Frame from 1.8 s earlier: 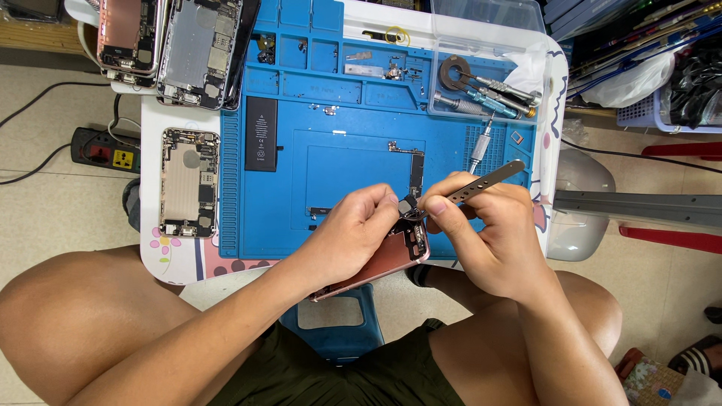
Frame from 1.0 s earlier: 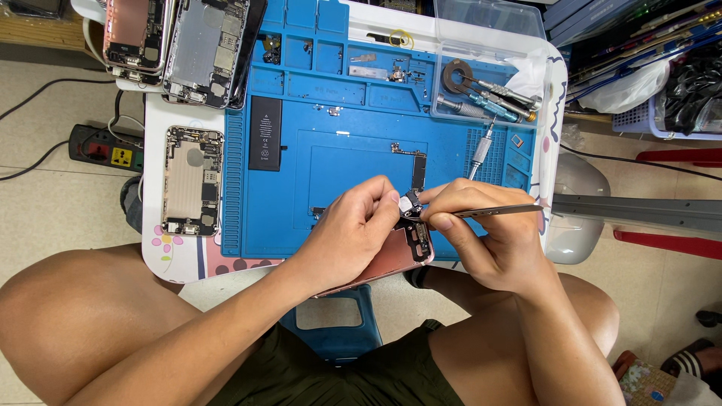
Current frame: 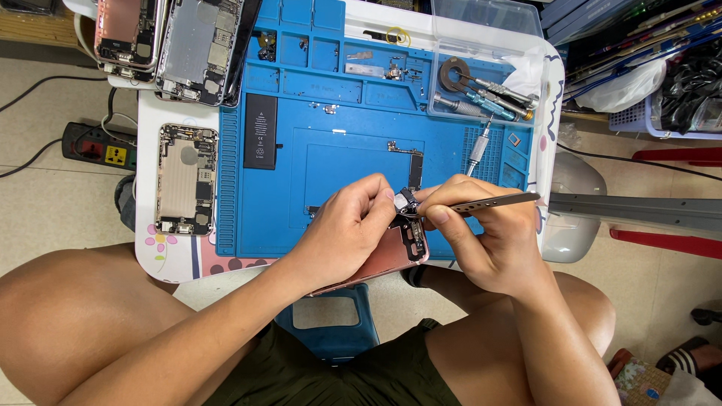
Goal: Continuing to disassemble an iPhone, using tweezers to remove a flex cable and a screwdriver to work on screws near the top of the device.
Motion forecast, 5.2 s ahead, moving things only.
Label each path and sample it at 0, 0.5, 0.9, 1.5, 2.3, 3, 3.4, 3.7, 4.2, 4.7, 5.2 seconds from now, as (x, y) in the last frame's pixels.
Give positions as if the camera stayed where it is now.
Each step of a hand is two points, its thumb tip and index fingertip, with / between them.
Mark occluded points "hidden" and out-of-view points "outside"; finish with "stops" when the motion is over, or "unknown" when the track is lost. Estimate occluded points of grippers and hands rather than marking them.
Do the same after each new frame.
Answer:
rose gold iPhone housing: (378, 254) (375, 253) (374, 254) (375, 253) (384, 235) (360, 215) (354, 214) (362, 238) (362, 248) (346, 266) (363, 245)
metal tweezers: (476, 205) (475, 207) (482, 208) (480, 207) (469, 212) (469, 205) (465, 206) (462, 213) stops
left hand: (392, 191)/(383, 220) (391, 191)/(377, 220) (393, 192)/(377, 223) (392, 193)/(374, 221) (391, 195)/(378, 215) (387, 199)/(378, 208) (381, 189)/(378, 198) (381, 186)/(376, 205) (382, 185)/(376, 213) (377, 194)/(363, 230) (392, 195)/(379, 224)
right hand: (435, 207)/(423, 209) (433, 209)/(424, 214) (440, 210)/(433, 219) (441, 212)/(430, 216) (419, 215)/(442, 208) (418, 206)/(440, 199) (414, 206)/(438, 200) (408, 216)/(432, 205) (412, 222)/(433, 208) (406, 228)/(424, 212) (409, 226)/(430, 208)

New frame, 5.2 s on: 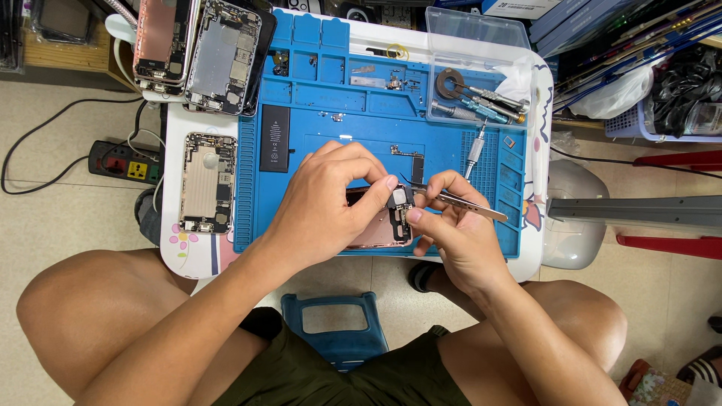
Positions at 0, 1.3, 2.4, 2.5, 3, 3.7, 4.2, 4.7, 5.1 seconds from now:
rose gold iPhone housing: (368, 228) (391, 228) (407, 227) (407, 226) (409, 228) (404, 230) (402, 224) (411, 237) (407, 240)
metal tweezers: (456, 201) (460, 202) (473, 207) (472, 207) (476, 207) (478, 207) (481, 206) (488, 226) (493, 223)
left hand: (393, 177)/(382, 205) (389, 198)/(387, 201) (412, 202)/(394, 211) (414, 203)/(393, 214) (418, 206)/(396, 214) (409, 198)/(402, 204) (411, 205)/(398, 201) (421, 223)/(417, 221) (423, 230)/(434, 223)
right hand: (410, 212)/(429, 196) (414, 209)/(429, 197) (424, 214)/(438, 201) (424, 214)/(437, 200) (426, 215)/(439, 200) (431, 215)/(442, 202) (432, 216)/(444, 198) (440, 235)/(454, 217) (440, 228)/(453, 209)

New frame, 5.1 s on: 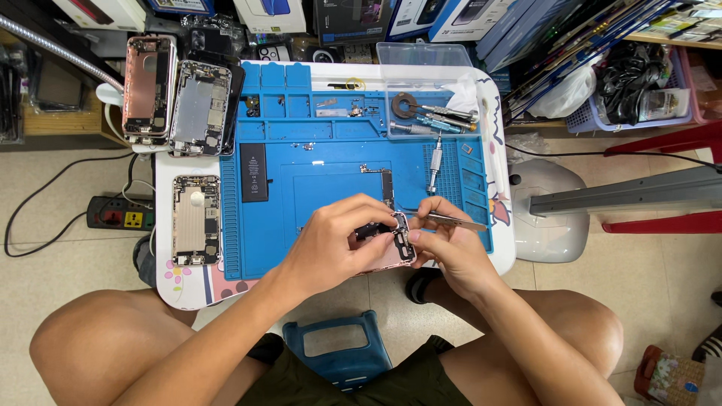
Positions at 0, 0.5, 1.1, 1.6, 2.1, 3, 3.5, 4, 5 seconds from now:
rose gold iPhone housing: (378, 246) (363, 243) (364, 237) (362, 232) (360, 244) (365, 247) stops
metal tweezers: (447, 220) (444, 197) (440, 164) stops
left hand: (388, 234)/(396, 227) (369, 218)/(376, 191) (358, 226)/(373, 192) (352, 219)/(366, 188) (368, 221)/(366, 202) (372, 224)/(370, 204) (370, 225)/(368, 205) (368, 223)/(367, 203) (374, 229)/(369, 209)
right hand: (408, 232)/(419, 214) (465, 170)/(462, 146) (390, 225)/(391, 220) (377, 210)/(378, 213) (374, 218)/(371, 223) (380, 223)/(376, 234) (378, 225)/(379, 233) (368, 226)/(381, 235) (384, 221)/(390, 226)

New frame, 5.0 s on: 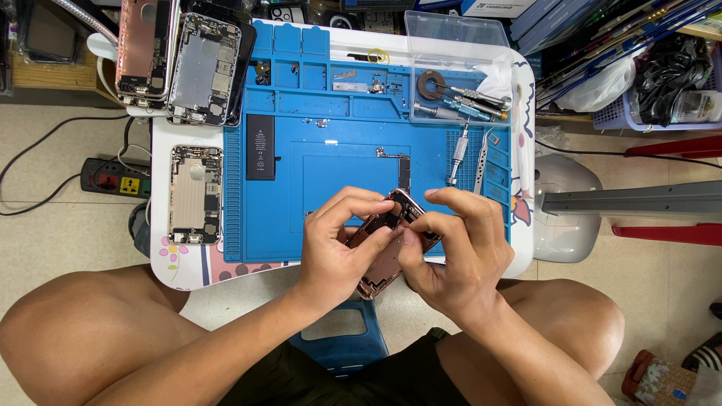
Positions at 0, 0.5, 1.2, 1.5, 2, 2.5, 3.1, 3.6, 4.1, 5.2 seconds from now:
left hand: (397, 227)/(393, 204) (394, 225)/(392, 203) (398, 229)/(397, 213) (395, 227)/(399, 213) (394, 224)/(397, 223) (397, 226)/(399, 227) (397, 227)/(400, 226) (396, 227)/(402, 216) (394, 223)/(395, 195) (387, 218)/(391, 199)
right hand: (411, 220)/(416, 226) (409, 219)/(405, 225) (413, 222)/(413, 229) (415, 219)/(414, 228) (415, 221)/(416, 231) (416, 222)/(418, 230) (416, 222)/(417, 230) (423, 228)/(423, 232) (418, 208)/(409, 193) (410, 207)/(412, 194)

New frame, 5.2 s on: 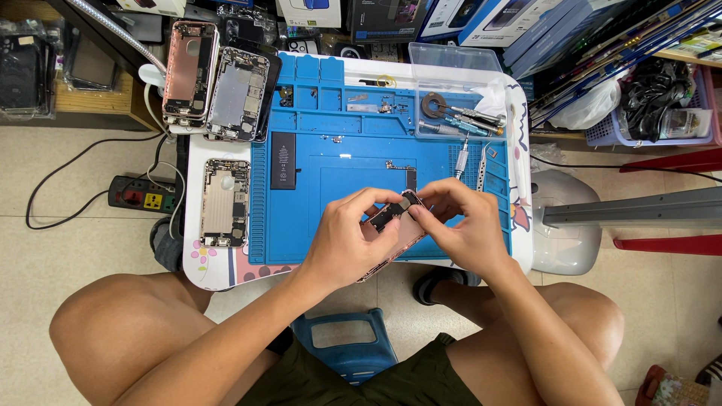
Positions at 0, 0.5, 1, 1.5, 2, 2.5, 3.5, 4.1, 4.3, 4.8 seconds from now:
rose gold iPhone housing: (395, 235) (386, 239) (382, 242) (386, 205) (370, 193) (373, 191) (357, 187) stops
silver precision screwdriver: (461, 160) (461, 160) (461, 160) (461, 160) (461, 160) (464, 163) (448, 167) (422, 172) (425, 169) (424, 175)
left hand: (398, 217)/(401, 201) (393, 211)/(394, 194) (393, 212)/(398, 199) (393, 221)/(403, 181) (372, 212)/(379, 173) (375, 209)/(383, 172) (381, 210)/(387, 188) (381, 200)/(384, 186) (386, 187)/(387, 178) (386, 178)/(383, 180)
right hand: (418, 209)/(419, 198) (410, 204)/(403, 197) (407, 208)/(401, 199) (423, 186)/(416, 182) (508, 164)/(507, 166) (464, 160)/(476, 155) (432, 171)/(432, 167) (409, 177)/(413, 173) stops

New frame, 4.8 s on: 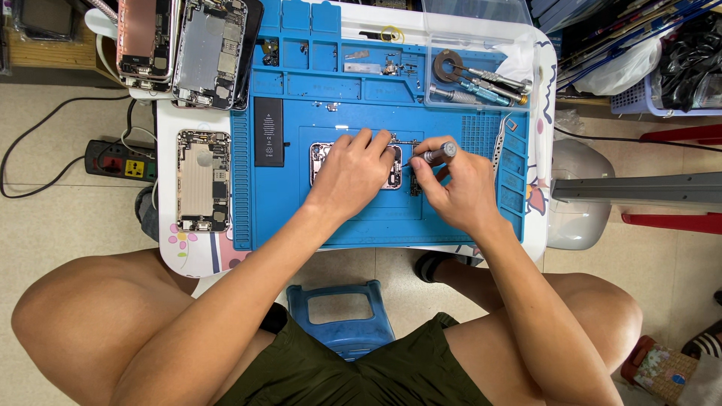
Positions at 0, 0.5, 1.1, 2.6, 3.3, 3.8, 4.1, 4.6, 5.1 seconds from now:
silver precision screwdriver: (434, 157) (427, 164) (407, 169) (411, 173) (415, 174) (417, 172) (418, 172) (478, 146) (490, 135)
left hand: (388, 155)/(385, 156) (390, 159)/(385, 158) (385, 160)/(379, 164) (381, 169)/(382, 161) (382, 168)/(382, 161) (382, 169)/(382, 163) (382, 168)/(385, 163) (385, 170)/(388, 173) (388, 166)/(388, 176)
right hand: (417, 158)/(420, 154) (411, 167)/(412, 161) (409, 162)/(414, 161) (413, 163)/(411, 147) (409, 179)/(409, 151) (412, 178)/(411, 157) (414, 176)/(414, 159) (458, 140)/(471, 136) (485, 133)/(497, 128)

